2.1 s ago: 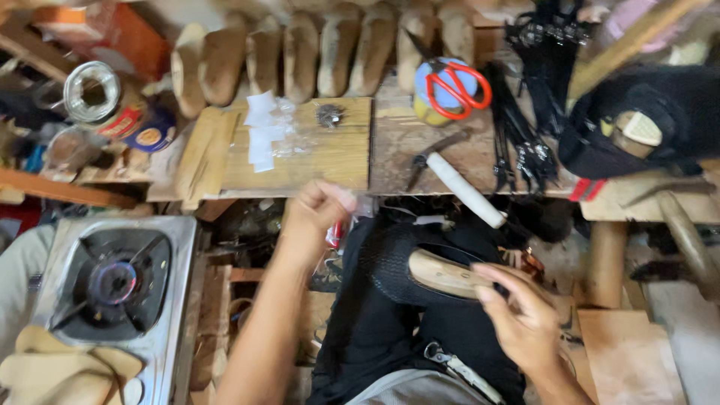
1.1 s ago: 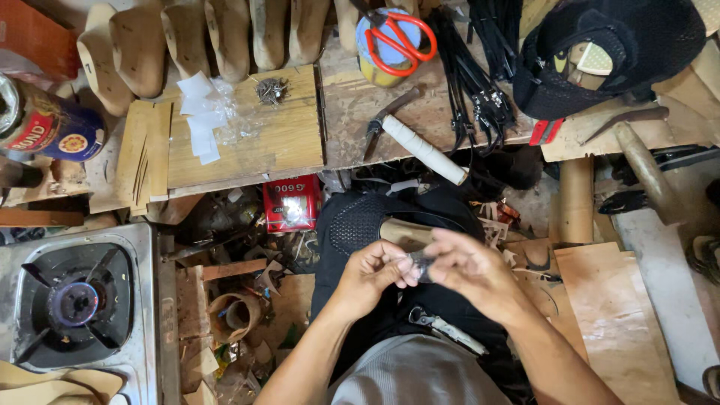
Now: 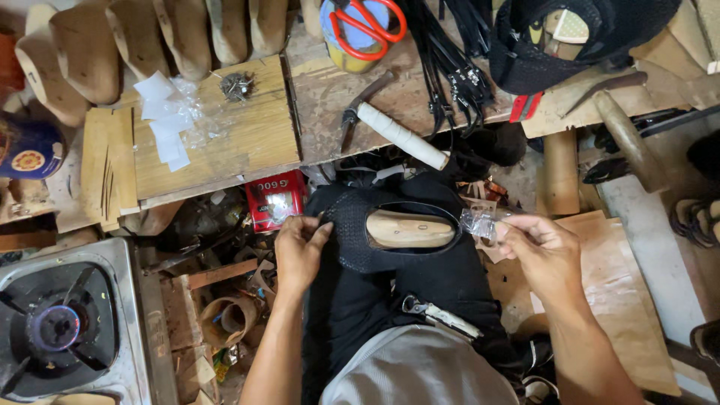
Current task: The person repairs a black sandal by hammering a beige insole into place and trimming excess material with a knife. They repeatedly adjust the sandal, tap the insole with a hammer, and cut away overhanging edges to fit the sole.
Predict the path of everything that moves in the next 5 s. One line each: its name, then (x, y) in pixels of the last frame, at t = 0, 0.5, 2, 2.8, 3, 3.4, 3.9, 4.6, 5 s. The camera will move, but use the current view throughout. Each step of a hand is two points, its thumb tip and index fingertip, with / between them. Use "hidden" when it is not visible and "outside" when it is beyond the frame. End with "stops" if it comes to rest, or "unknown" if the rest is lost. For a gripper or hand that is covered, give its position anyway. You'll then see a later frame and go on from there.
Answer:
black mesh shoe upper: (356, 231) (404, 244) (341, 232) (337, 235) (338, 235) (344, 238) (343, 241) (376, 219) (377, 217)
wooden shoe last with beige insole: (407, 230) (407, 230) (394, 228) (376, 227) (378, 228) (394, 232) (408, 233) (416, 240) (423, 246)
small clear plastic piece: (478, 223) (477, 238) hidden hidden hidden hidden hidden hidden hidden
left hand: (331, 225)/(317, 224) (373, 242)/(364, 244) (320, 218)/(315, 223) (319, 218)/(310, 227) (316, 216)/(308, 224) (316, 227)/(307, 235) (317, 240)/(303, 247) (308, 253)/(297, 258) (307, 248)/(297, 254)
right hand: (503, 229)/(502, 223) (495, 237)/(497, 239) (456, 247)/(459, 223) (449, 240)/(456, 225) (453, 242)/(458, 225) (455, 244)/(455, 223) (455, 246)/(453, 222) (465, 249)/(469, 218) (486, 229)/(475, 220)

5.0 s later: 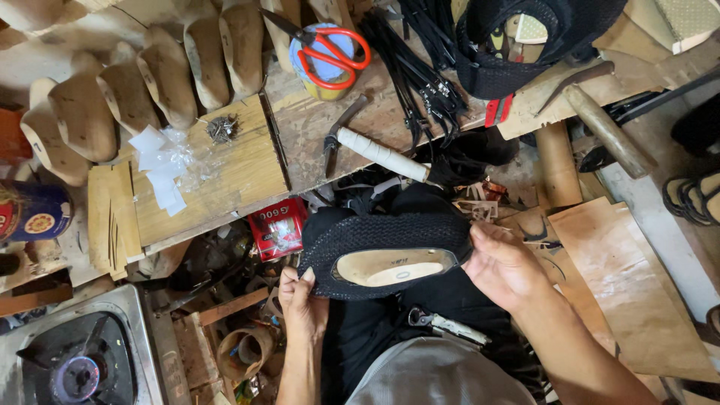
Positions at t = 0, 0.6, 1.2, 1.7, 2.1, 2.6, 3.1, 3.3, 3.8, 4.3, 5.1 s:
black mesh shoe upper: (366, 236) (337, 248) (348, 246) (385, 236) (362, 285) (364, 239) (369, 285) (376, 289) (357, 287) (345, 295) (359, 295)
wooden shoe last with beige insole: (391, 267) (403, 237) (406, 220) (403, 226) (380, 269) (349, 255) (386, 270) (397, 276) (372, 269) (347, 270) (372, 270)
lasting pliers with white-taped handles: (447, 325) (447, 325) (447, 325) (447, 325) (447, 325) (434, 317) (472, 289) (442, 291) (466, 331) (477, 335) (495, 342)
left hand: (309, 273)/(300, 280) (311, 263)/(300, 275) (330, 261)/(319, 272) (356, 261)/(329, 233) (370, 244)/(373, 224) (303, 218)/(308, 210) (364, 235)/(366, 224) (380, 243)/(383, 229) (332, 235)/(333, 218) (278, 255)/(280, 243) (323, 240)/(324, 231)
right hand: (479, 234)/(467, 226) (488, 216)/(485, 195) (361, 287)/(357, 259) (393, 248)/(393, 223) (380, 251)/(376, 228) (444, 322)/(442, 294) (479, 296)/(466, 283) (458, 297)/(438, 276) (473, 329)/(458, 293) (426, 294)/(421, 257) (434, 310)/(431, 309)

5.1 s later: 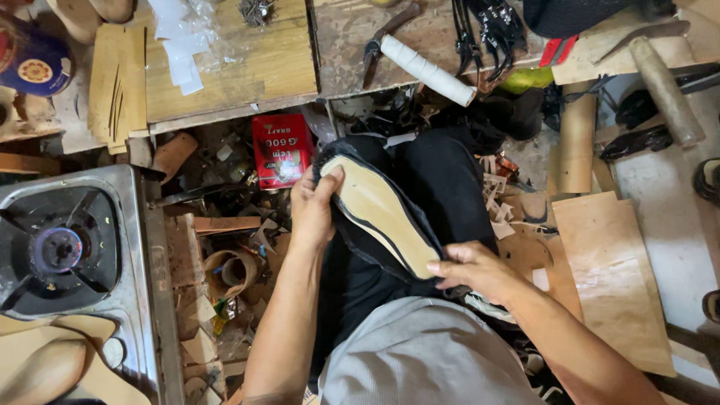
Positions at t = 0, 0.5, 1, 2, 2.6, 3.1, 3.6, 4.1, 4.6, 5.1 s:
black mesh shoe upper: (362, 236) (369, 246) (376, 247) (397, 252) (396, 249) (398, 252) (405, 259) (403, 263) stops
wooden shoe last with beige insole: (380, 214) (385, 226) (395, 229) (422, 232) (420, 231) (424, 233) (435, 241) (433, 243) (426, 246) (422, 252)
lasting pliers with white-taped handles: (486, 306) hidden hidden (500, 182) (566, 198) (483, 205) (472, 208) (463, 214) (458, 222) (436, 214)
left hand: (338, 171)/(341, 163) (358, 176)/(362, 169) (372, 182)/(373, 168) (417, 188)/(416, 166) (415, 184)/(412, 158) (423, 188)/(419, 162) (437, 197)/(436, 169) (433, 208)/(436, 170) (418, 184)/(425, 183) (410, 214)/(417, 177)
right hand: (433, 266)/(428, 266) (432, 282)/(440, 288) (451, 290)/(452, 271) (513, 201)/(493, 178) (617, 186)/(579, 153) (469, 221)/(450, 190) (470, 214)/(466, 220) (459, 224)/(468, 232) (453, 234)/(466, 245) (437, 228)/(447, 232)

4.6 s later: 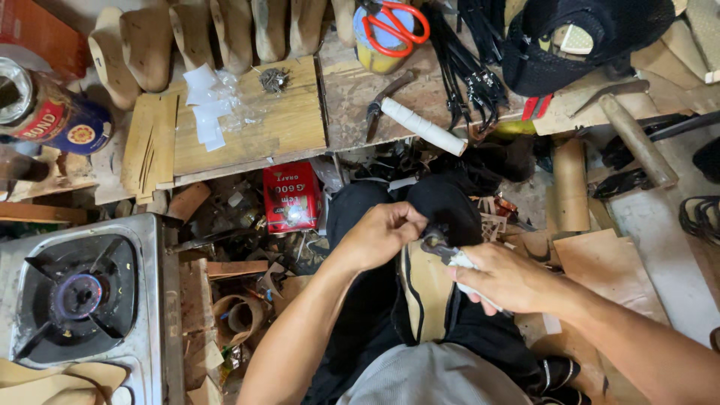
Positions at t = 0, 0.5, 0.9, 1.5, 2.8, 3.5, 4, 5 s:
black mesh shoe upper: (404, 301) (403, 307) (400, 301) (396, 293) (384, 232) (427, 258) stops
wooden shoe last with beige insole: (429, 287) (425, 293) (422, 283) (412, 276) (400, 222) (427, 321) (425, 325) (437, 315)
lasting pliers with white-taped handles: (458, 263) (436, 256) (555, 322) (466, 323) hidden hidden hidden hidden
left hand: (418, 228)/(424, 226) (412, 256)/(417, 222) (406, 256)/(406, 219) (395, 244)/(385, 209) (356, 216)/(358, 208) (392, 279)/(398, 262) (384, 274)/(381, 280) (385, 263)/(429, 254)
right hand: (454, 274)/(467, 285) (439, 269)/(448, 273) (493, 296)/(481, 284) (470, 335)/(478, 331) (437, 273)/(452, 241) (468, 274)/(470, 269) (463, 276)/(463, 275) (463, 271)/(455, 261)

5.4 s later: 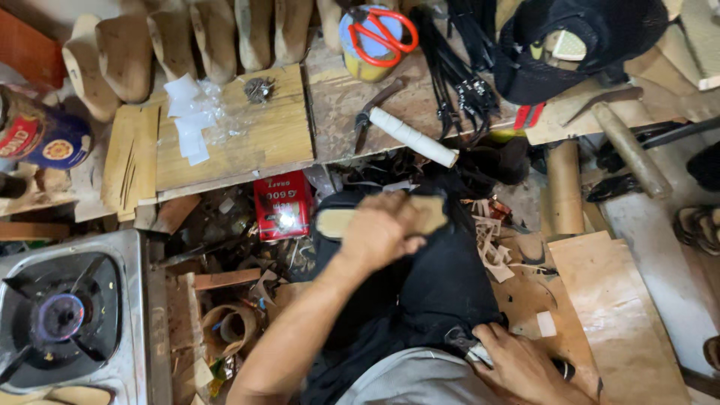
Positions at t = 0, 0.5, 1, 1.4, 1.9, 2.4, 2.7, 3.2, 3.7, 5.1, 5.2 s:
black mesh shoe upper: (425, 236) (439, 243) (436, 248) (362, 231) (362, 229) (433, 251) (435, 247) (466, 222) (439, 246) (401, 225) (409, 226)
wooden shoe last with beige insole: (380, 218) (394, 231) (395, 234) (387, 243) (388, 241) (393, 240) (392, 238) (390, 237) (393, 237) (386, 214) (391, 215)
lasting pliers with white-taped handles: (472, 350) (505, 309) (477, 251) (461, 238) (456, 232) (470, 226) (471, 232) (446, 242) (483, 234) (395, 286) (402, 290)
left hand: (422, 245)/(419, 209) (429, 254)/(422, 229) (431, 255)/(422, 236) (431, 255)/(424, 239) (432, 254)/(426, 236) (430, 257)/(424, 238) (430, 257)/(423, 235) (428, 257)/(422, 235) (430, 256)/(421, 237) (363, 272)/(356, 250) (367, 277)/(362, 256)
right hand: (475, 362)/(474, 326) (489, 324)/(473, 286) (469, 257)/(454, 242) (458, 240)/(458, 244) (455, 244)/(459, 241) (467, 234)/(465, 234) (461, 237)/(454, 239) (452, 246)/(446, 245) (459, 238)/(450, 241) (400, 295)/(391, 278) (405, 298)/(398, 281)

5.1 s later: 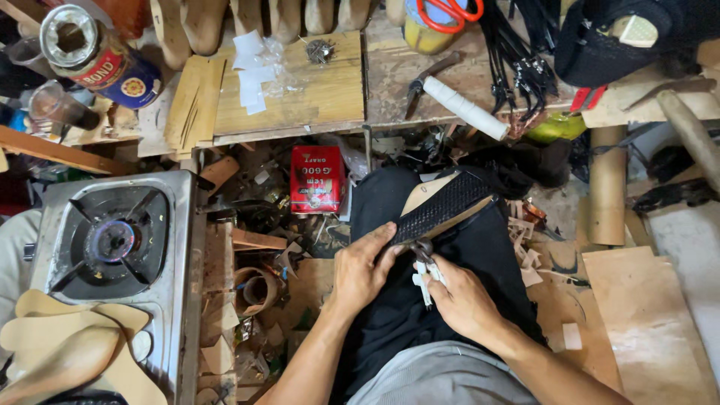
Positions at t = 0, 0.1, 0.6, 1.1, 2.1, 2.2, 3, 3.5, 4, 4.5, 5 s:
black mesh shoe upper: (441, 207) (449, 209) (452, 210) (447, 210) (440, 203) (441, 202) (422, 233) (423, 235) (434, 277) (452, 280) (452, 290)
wooden shoe last with beige insole: (428, 195) (433, 196) (436, 197) (433, 197) (448, 218) (446, 218) (466, 243) (465, 244) (448, 267) (473, 264) (475, 276)
lasting pliers with white-taped handles: (425, 270) (433, 275) (433, 261) (431, 262) (428, 253) (435, 264) (539, 267) (536, 276) (507, 249) (506, 239) (502, 234)
left hand: (397, 250)/(393, 227) (400, 255)/(399, 233) (402, 252)/(399, 233) (400, 253)/(400, 227) (397, 241)/(400, 205) (398, 246)/(400, 207) (381, 229)/(385, 201) (383, 224)/(394, 206) (444, 235)/(432, 207) (483, 237)/(476, 192) (486, 246)/(478, 200)
right hand: (430, 279)/(422, 262) (435, 282)/(430, 266) (430, 269)/(432, 252) (439, 274)/(444, 270) (430, 263)/(436, 262) (432, 267)/(439, 272) (499, 276)/(516, 246) (501, 282)/(511, 255) (503, 266)/(493, 259) (526, 259)/(498, 221) (542, 255)/(503, 214)

